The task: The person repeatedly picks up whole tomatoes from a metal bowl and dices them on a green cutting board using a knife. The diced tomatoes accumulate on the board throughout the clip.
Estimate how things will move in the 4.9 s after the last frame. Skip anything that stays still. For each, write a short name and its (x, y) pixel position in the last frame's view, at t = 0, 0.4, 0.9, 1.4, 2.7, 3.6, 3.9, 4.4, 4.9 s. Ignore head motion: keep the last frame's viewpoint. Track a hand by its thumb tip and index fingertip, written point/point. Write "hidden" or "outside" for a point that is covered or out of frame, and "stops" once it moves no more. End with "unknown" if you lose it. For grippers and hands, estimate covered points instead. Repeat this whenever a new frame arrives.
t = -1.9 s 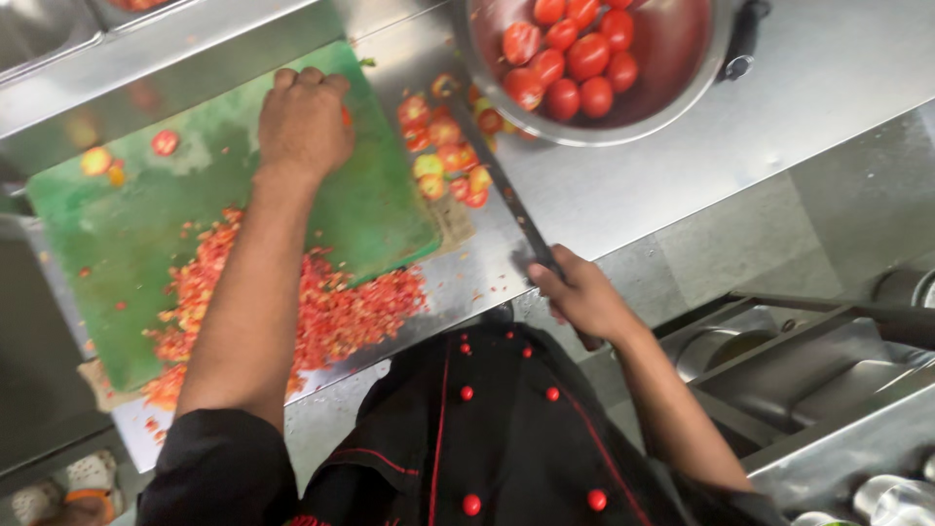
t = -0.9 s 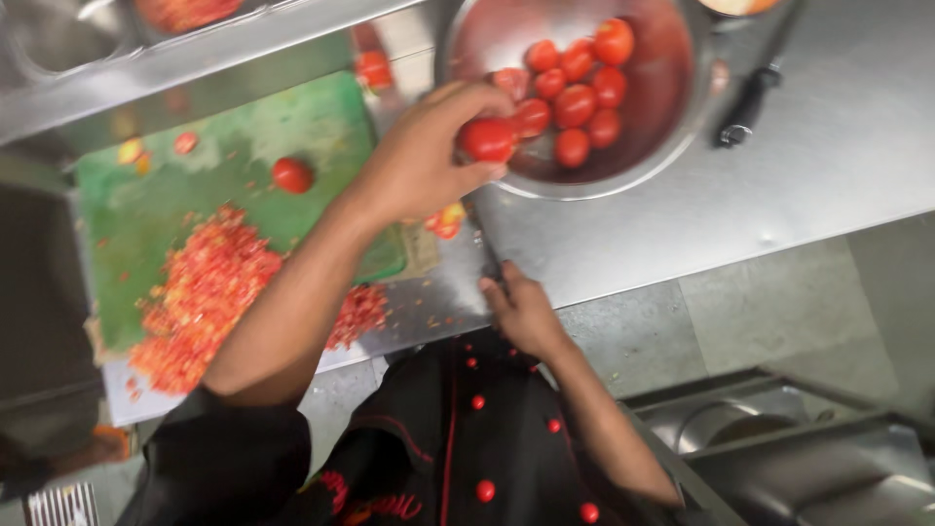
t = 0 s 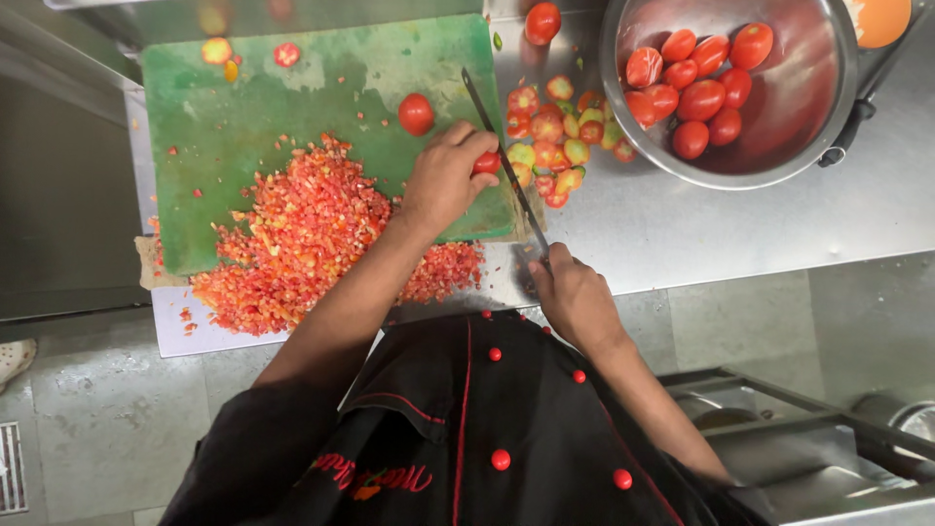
long black-handled knife: (516, 187) (553, 231) (608, 225) (643, 234) (602, 225) (658, 176) (632, 185) (613, 211) (617, 212)
red tomato: (485, 162) (462, 125) (394, 31) stops
red tomato: hidden hidden hidden (669, 102) (457, 110) (535, 23) stops
left hand: (496, 185)/(492, 147) (478, 141)/(473, 107) (700, 84)/(697, 79) (688, 129)/(715, 70) (459, 124)/(469, 93) (681, 285)/(699, 267) (660, 309)/(670, 291) (849, 102)/(845, 83) (776, 42)/outside
right hand: (535, 266)/(554, 267) (570, 305)/(587, 310) (610, 269)/(621, 270) (652, 293)/(660, 292) (611, 302)/(625, 311) (655, 242)/(659, 250) (634, 242)/(638, 255) (615, 246)/(624, 245) (626, 263)/(634, 260)

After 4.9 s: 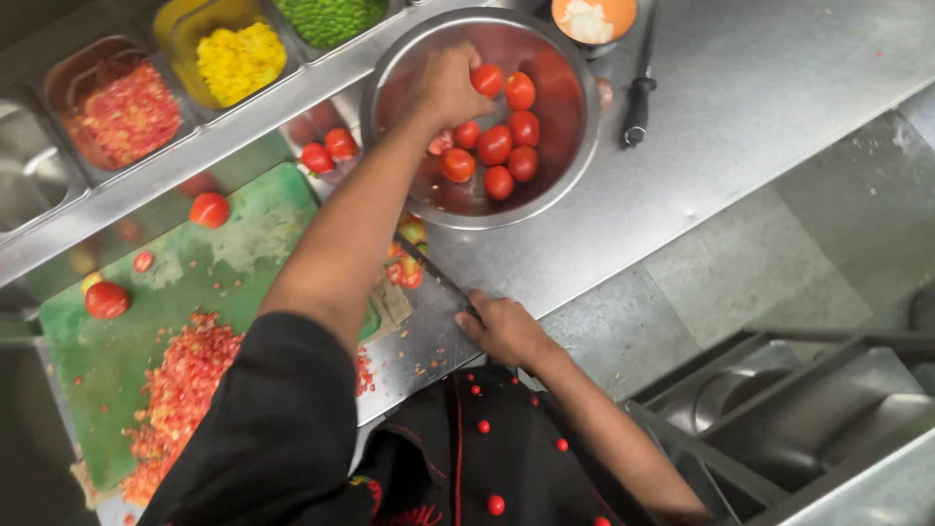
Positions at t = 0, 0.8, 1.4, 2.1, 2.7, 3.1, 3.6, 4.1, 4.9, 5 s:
long black-handled knife: (438, 276) (333, 288) (319, 304) (440, 267) (459, 282) (425, 281) (329, 301) (377, 321) (449, 295) (447, 295)
red tomato: (486, 80) (290, 290) (287, 286) (267, 229) (248, 175) stops
red tomato: hidden hidden hidden hidden (501, 81) (319, 266) (281, 294) (275, 278) (218, 202) (218, 202)
left hand: (492, 103)/(478, 63) (293, 306)/(263, 284) (287, 300)/(265, 276) (293, 211)/(284, 185) (513, 82)/(494, 64) (338, 279)/(317, 251) (301, 303)/(284, 280) (291, 286)/(277, 261) (521, 129)/(542, 125) (530, 128)/(543, 128)
right hand: (460, 318)/(476, 310) (387, 353)/(406, 342) (364, 363)/(383, 354) (455, 315)/(468, 325) (473, 320)/(483, 321) (457, 343)/(475, 341) (372, 365)/(394, 357) (419, 391)/(443, 386) (455, 333)/(473, 336) (455, 334)/(474, 337)

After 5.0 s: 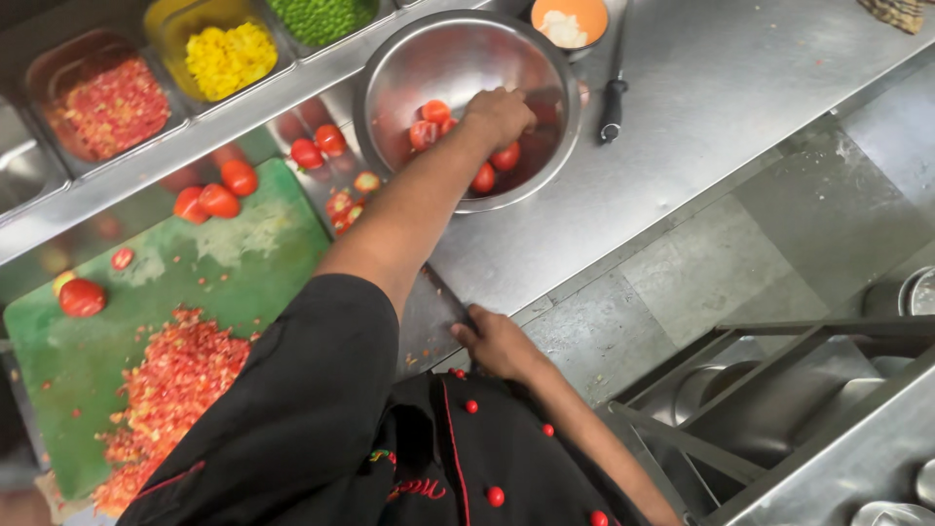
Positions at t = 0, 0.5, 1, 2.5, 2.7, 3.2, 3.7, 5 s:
long black-handled knife: (444, 289) (431, 288) (364, 291) (409, 264) (412, 263) (409, 241) (361, 297) (482, 316)
red tomato: hidden (437, 152) (320, 285) (226, 250) stops
red tomato: hidden (497, 171) (497, 171) (497, 171) (465, 186) (360, 235) (315, 291) (288, 300)
left hand: (515, 132)/(527, 131) (418, 151)/(429, 128) (311, 305)/(297, 278) (459, 150)/(480, 145) (512, 165)/(525, 170) (372, 258)/(356, 215) (326, 305)/(311, 276) (291, 316)/(291, 281)
right hand: (455, 327)/(472, 330) (453, 339)/(468, 346) (402, 358)/(427, 352) (418, 296)/(426, 304) (421, 295)/(433, 305) (428, 293)/(442, 299) (400, 362)/(425, 353) (523, 365)/(504, 382)

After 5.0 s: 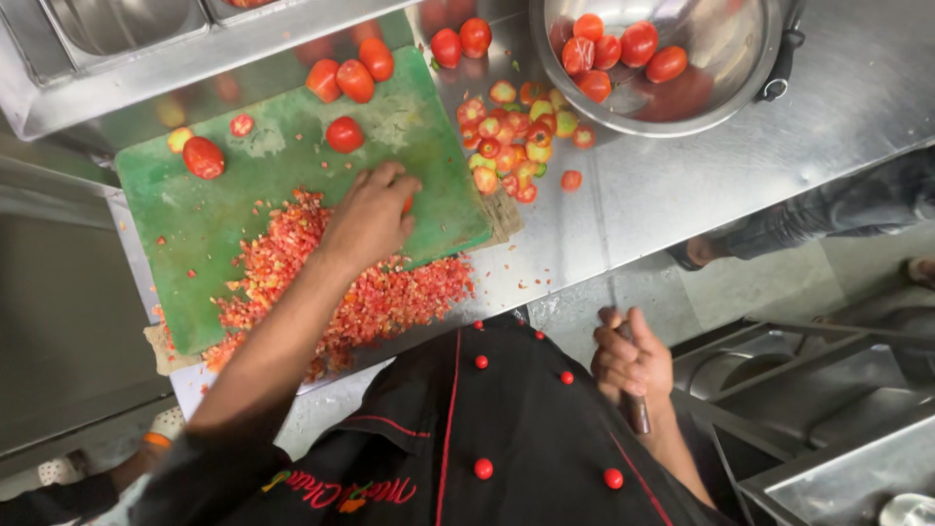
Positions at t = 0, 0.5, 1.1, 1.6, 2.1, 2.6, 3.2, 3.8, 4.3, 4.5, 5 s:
long black-handled knife: (605, 256) (495, 237) (463, 243) (461, 244) (463, 242) (477, 238) (464, 249) (463, 255) (477, 265) (449, 248) (445, 245)
red tomato: (405, 203) (422, 222) (433, 216) (433, 218) (437, 212) (435, 213) (425, 216) stops
left hand: (407, 220)/(414, 183) (424, 241)/(417, 211) (422, 235)/(414, 216) (425, 235)/(411, 214) (427, 234)/(412, 211) (426, 232)/(409, 205) (422, 238)/(408, 207) (415, 233)/(402, 212) stops
right hand: (639, 311)/(620, 324) (533, 314)/(555, 299) (497, 306)/(520, 300) (501, 312)/(526, 303) (507, 310)/(529, 300) (510, 315)/(533, 302) (499, 327)/(524, 321) (502, 326)/(527, 321) (525, 345)/(551, 340) (484, 314)/(506, 305) (478, 308)/(499, 300)

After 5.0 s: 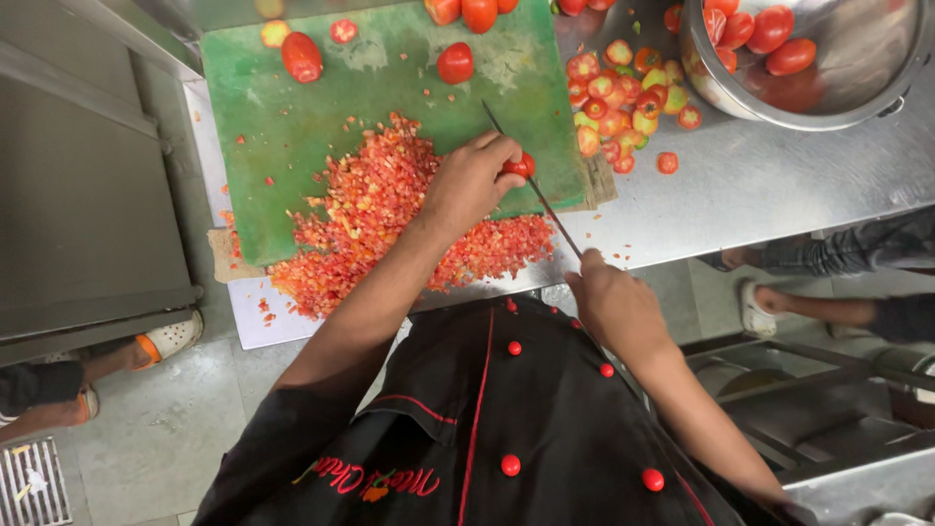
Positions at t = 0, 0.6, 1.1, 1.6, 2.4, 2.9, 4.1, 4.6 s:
long black-handled knife: (546, 206) (598, 215) (560, 219) (557, 212) (545, 207) (555, 222) (550, 220) (548, 213)
left hand: (522, 184)/(511, 160) (506, 189)/(521, 157) (517, 190)/(520, 158) (516, 183)/(512, 155) (521, 184)/(512, 157) (507, 192)/(506, 140) (515, 193)/(506, 165) (516, 190)/(505, 163)
right hand: (569, 277)/(591, 273) (607, 306)/(633, 308) (579, 296)/(601, 295) (577, 286)/(601, 281) (565, 277)/(589, 277) (577, 301)/(599, 299) (579, 302)/(604, 300) (575, 289)/(601, 287)

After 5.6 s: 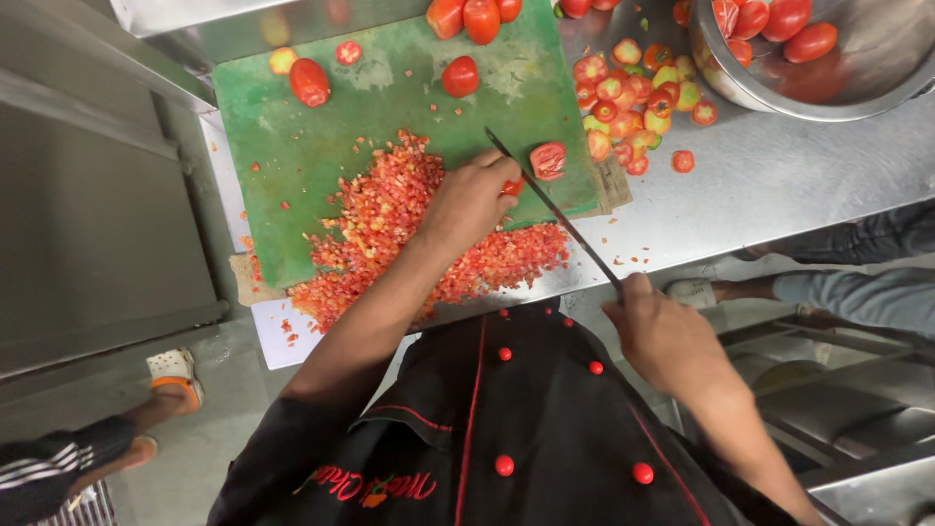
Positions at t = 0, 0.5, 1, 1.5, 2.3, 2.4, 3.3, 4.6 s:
long black-handled knife: (567, 225) (574, 213) (570, 216) (552, 206) (555, 213) (553, 211) (542, 199) (537, 206)
red tomato: (511, 186) (538, 188) (543, 194) (550, 188) (549, 188) (547, 186) (535, 175) (539, 181)
left hand: (512, 204)/(509, 180) (537, 202)/(540, 180) (539, 211)/(539, 191) (539, 209)/(542, 192) (541, 208)/(538, 193) (541, 207)/(537, 191) (532, 194)/(528, 183) (522, 194)/(531, 186)
right hand: (611, 309)/(635, 296) (608, 291)/(625, 272) (593, 317)/(618, 281) (585, 270)/(594, 263) (577, 281)/(592, 265) (577, 275)/(591, 266) (570, 268)/(582, 255) (547, 269)/(575, 261)

